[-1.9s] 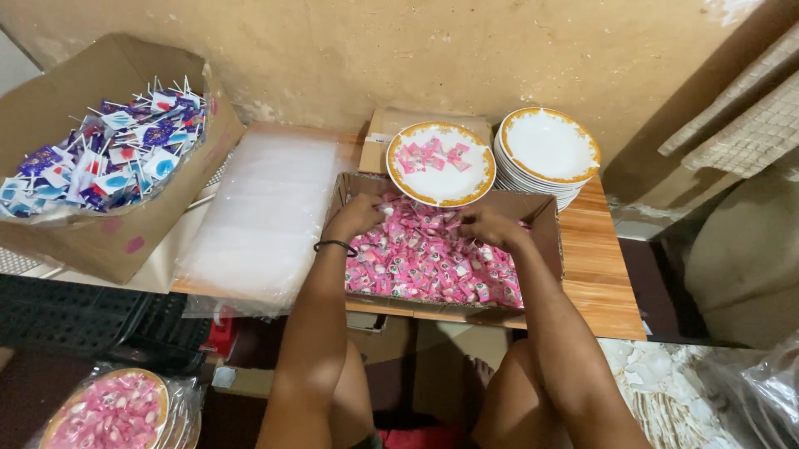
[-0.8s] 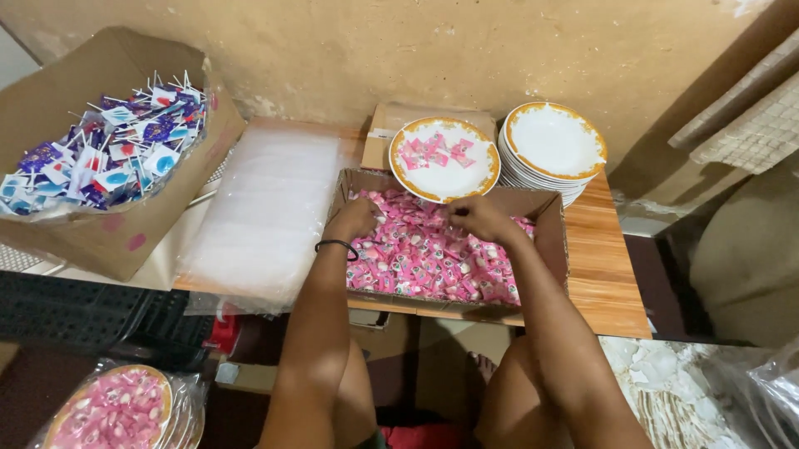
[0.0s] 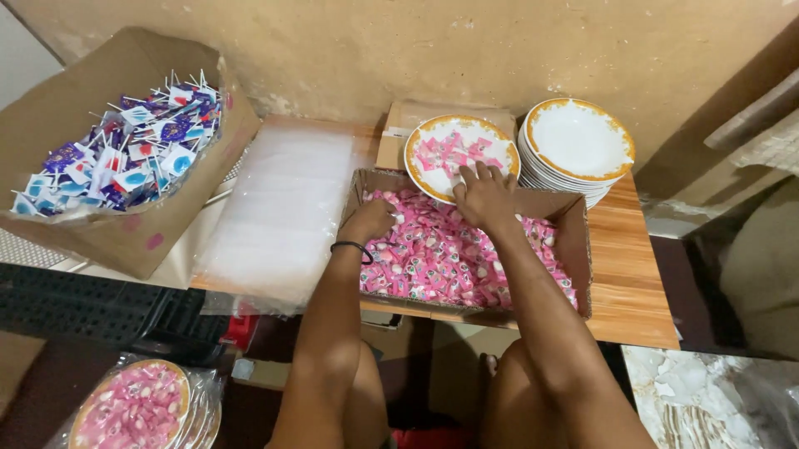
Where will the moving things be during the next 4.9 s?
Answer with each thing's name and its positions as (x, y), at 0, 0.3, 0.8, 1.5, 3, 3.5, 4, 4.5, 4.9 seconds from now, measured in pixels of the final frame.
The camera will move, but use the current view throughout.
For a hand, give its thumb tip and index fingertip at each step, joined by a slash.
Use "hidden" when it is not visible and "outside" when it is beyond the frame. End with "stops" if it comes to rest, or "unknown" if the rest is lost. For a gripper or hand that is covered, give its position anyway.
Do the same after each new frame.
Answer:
handful of pink wrapped candies: (476, 162) (474, 161) (487, 148) (490, 148) hidden hidden hidden hidden hidden
handful of pink wrapped candies: (396, 217) (390, 210) (424, 170) (437, 146) hidden hidden hidden hidden hidden
handful of pink wrapped candies: hidden hidden hidden hidden hidden (470, 219) (471, 217) (489, 178) (481, 180)
handful of pink wrapped candies: hidden hidden hidden hidden hidden (409, 217) (402, 210) (388, 207) (386, 206)
left hand: (390, 221)/(395, 218) (384, 213)/(387, 215) (418, 172)/(419, 165) (447, 177)/(445, 155) (422, 250)/(409, 217) (407, 227)/(412, 224) (404, 220)/(406, 217) (385, 212)/(382, 216) (382, 208)/(386, 208)
right hand: (463, 186)/(462, 172) (458, 182)/(461, 172) (480, 178)/(484, 153) (477, 180)/(474, 165) (459, 260)/(464, 230) (468, 230)/(465, 227) (469, 228)/(466, 226) (484, 181)/(483, 174) (494, 187)/(490, 172)

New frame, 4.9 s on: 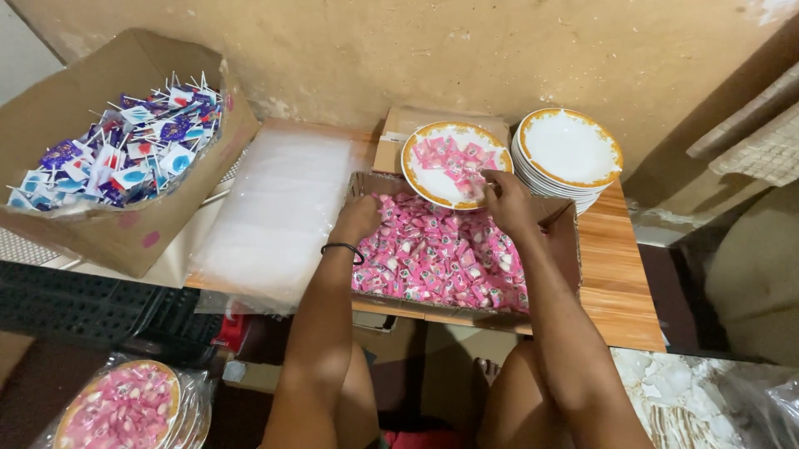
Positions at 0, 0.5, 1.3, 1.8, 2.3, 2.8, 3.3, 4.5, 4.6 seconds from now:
handful of pink wrapped candies: (473, 185) (463, 172) (460, 169) (458, 168) (468, 163) (475, 166) (477, 167) hidden hidden
handful of pink wrapped candies: (380, 210) (377, 207) (377, 198) (403, 171) (428, 163) (432, 158) (433, 161) hidden hidden
left hand: (376, 211)/(379, 212) (375, 211)/(376, 212) (373, 197)/(379, 194) (399, 174)/(405, 164) (432, 181)/(435, 175) (441, 186)/(434, 166) (437, 178)/(436, 164) (408, 234)/(411, 229) (407, 232)/(410, 224)
right hand: (486, 191)/(482, 176) (465, 190)/(456, 184) (464, 189)/(460, 191) (466, 184)/(461, 168) (470, 187)/(463, 173) (462, 191)/(463, 179) (469, 188)/(471, 177) (468, 238)/(459, 222) (469, 235)/(462, 222)

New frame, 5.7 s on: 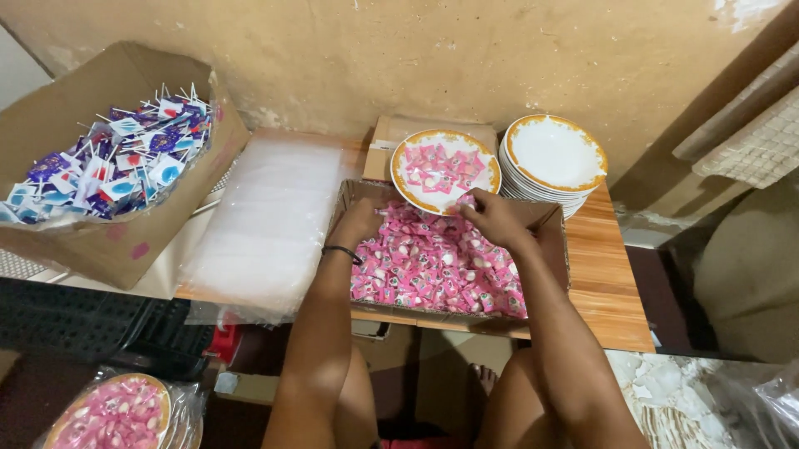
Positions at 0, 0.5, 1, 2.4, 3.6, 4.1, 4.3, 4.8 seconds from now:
handful of pink wrapped candies: (464, 202) (468, 194) (461, 191) (453, 179) (460, 173) stops
handful of pink wrapped candies: (381, 216) (377, 216) (376, 222) (375, 219) (425, 174) stops
left hand: (382, 220)/(386, 217) (374, 220)/(374, 217) (374, 231)/(375, 226) (370, 232)/(377, 225) (435, 198)/(436, 186) stops
right hand: (459, 210)/(462, 203) (462, 201)/(467, 190) (461, 195)/(460, 188) (447, 200)/(446, 188) (453, 201)/(450, 185) (456, 196)/(455, 185) (456, 198)/(455, 186) (463, 196)/(461, 183)

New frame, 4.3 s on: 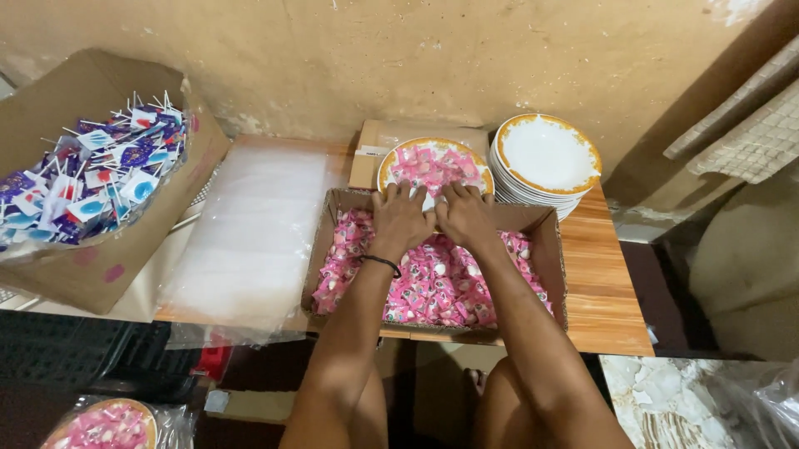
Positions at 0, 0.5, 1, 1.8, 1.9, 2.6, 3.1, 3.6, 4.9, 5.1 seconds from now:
handful of pink wrapped candies: hidden hidden hidden hidden hidden (450, 243) (453, 242) (462, 210) (451, 190) (454, 191)
handful of pink wrapped candies: hidden hidden hidden hidden hidden (394, 233) (377, 228) (378, 224) (361, 203) (361, 192)
left hand: (427, 214)/(422, 190) (423, 212)/(418, 188) (392, 207)/(403, 187) (391, 275)/(386, 253) (401, 277)/(395, 251) (395, 241)/(396, 238) (379, 236)/(375, 240) (381, 234)/(376, 233) (363, 210)/(364, 206) (367, 191)/(368, 199)
right hand: (443, 205)/(443, 192) (451, 202)/(449, 188) (466, 204)/(457, 196) (440, 274)/(446, 249) (436, 274)/(441, 260) (445, 257)/(438, 251) (457, 252)/(453, 251) (466, 219)/(460, 210) (450, 212)/(450, 182) (452, 213)/(460, 173)

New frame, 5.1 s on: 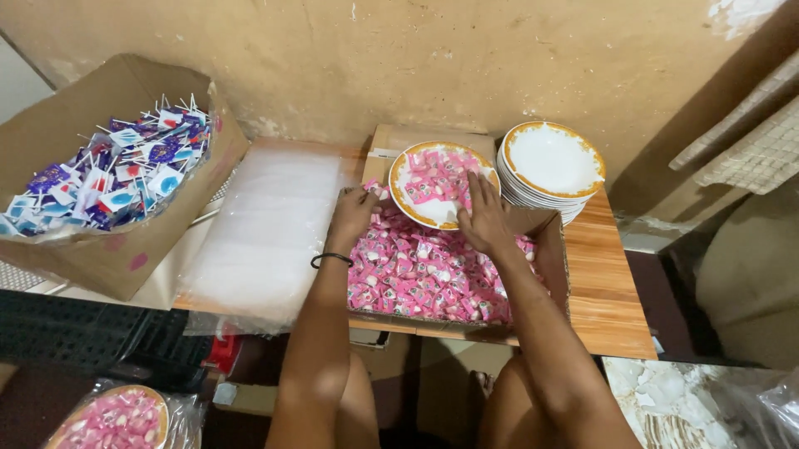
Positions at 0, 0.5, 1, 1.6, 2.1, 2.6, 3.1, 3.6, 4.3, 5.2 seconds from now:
handful of pink wrapped candies: (373, 191) (411, 185) (416, 188) (418, 188) hidden hidden hidden hidden hidden hidden
handful of pink wrapped candies: hidden hidden hidden hidden hidden hidden hidden (389, 229) (382, 218) (367, 220)
left hand: (380, 190)/(380, 198) (408, 197)/(413, 173) (437, 220)/(433, 207) (435, 217)/(430, 201) (418, 204)/(414, 188) (383, 247)/(366, 244) (407, 286)/(392, 268) (392, 243)/(386, 242) (382, 212)/(376, 219) (366, 224)/(367, 216)
right hand: (461, 212)/(469, 174) (461, 212)/(468, 175) (463, 214)/(457, 201) (460, 217)/(448, 206) (488, 207)/(477, 195) (494, 251)/(497, 252) (436, 282)/(450, 247) (459, 243)/(462, 235) (462, 275)/(458, 252) (475, 236)/(472, 234)

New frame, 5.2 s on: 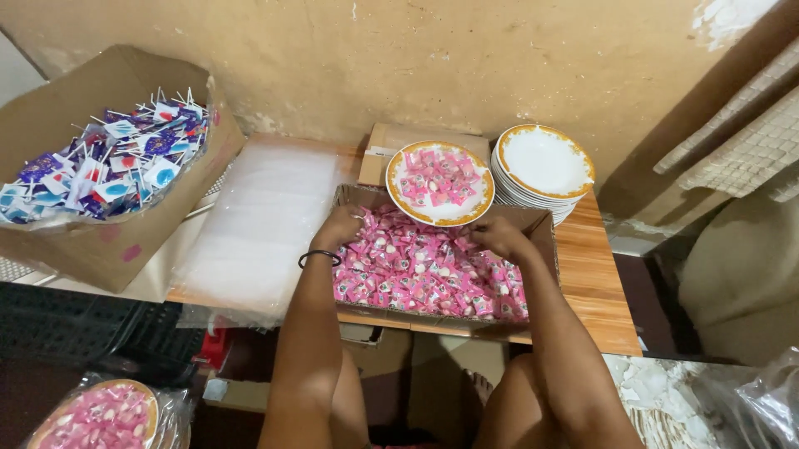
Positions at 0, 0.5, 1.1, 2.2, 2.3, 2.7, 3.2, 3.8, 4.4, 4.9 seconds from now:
handful of pink wrapped candies: (471, 237) (471, 235) (464, 206) (455, 197) (457, 196) (457, 198) (458, 198) (458, 198) hidden hidden
handful of pink wrapped candies: (362, 220) (368, 225) (378, 228) (404, 185) (415, 186) (428, 192) (422, 191) (420, 192) hidden hidden
left hand: (361, 223)/(362, 215) (361, 240)/(370, 232) (376, 242)/(378, 238) (407, 192)/(410, 173) (417, 194)/(417, 175) (432, 203)/(435, 199) (436, 220)/(429, 201) (437, 221)/(433, 204) (421, 197)/(417, 181) (377, 238)/(360, 224)
right hand: (470, 236)/(467, 234) (473, 244)/(469, 239) (475, 209)/(465, 196) (454, 212)/(452, 202) (453, 212)/(453, 201) (455, 213)/(454, 198) (452, 221)/(446, 212) (459, 217)/(457, 203) (471, 210)/(471, 197) (481, 253)/(499, 244)

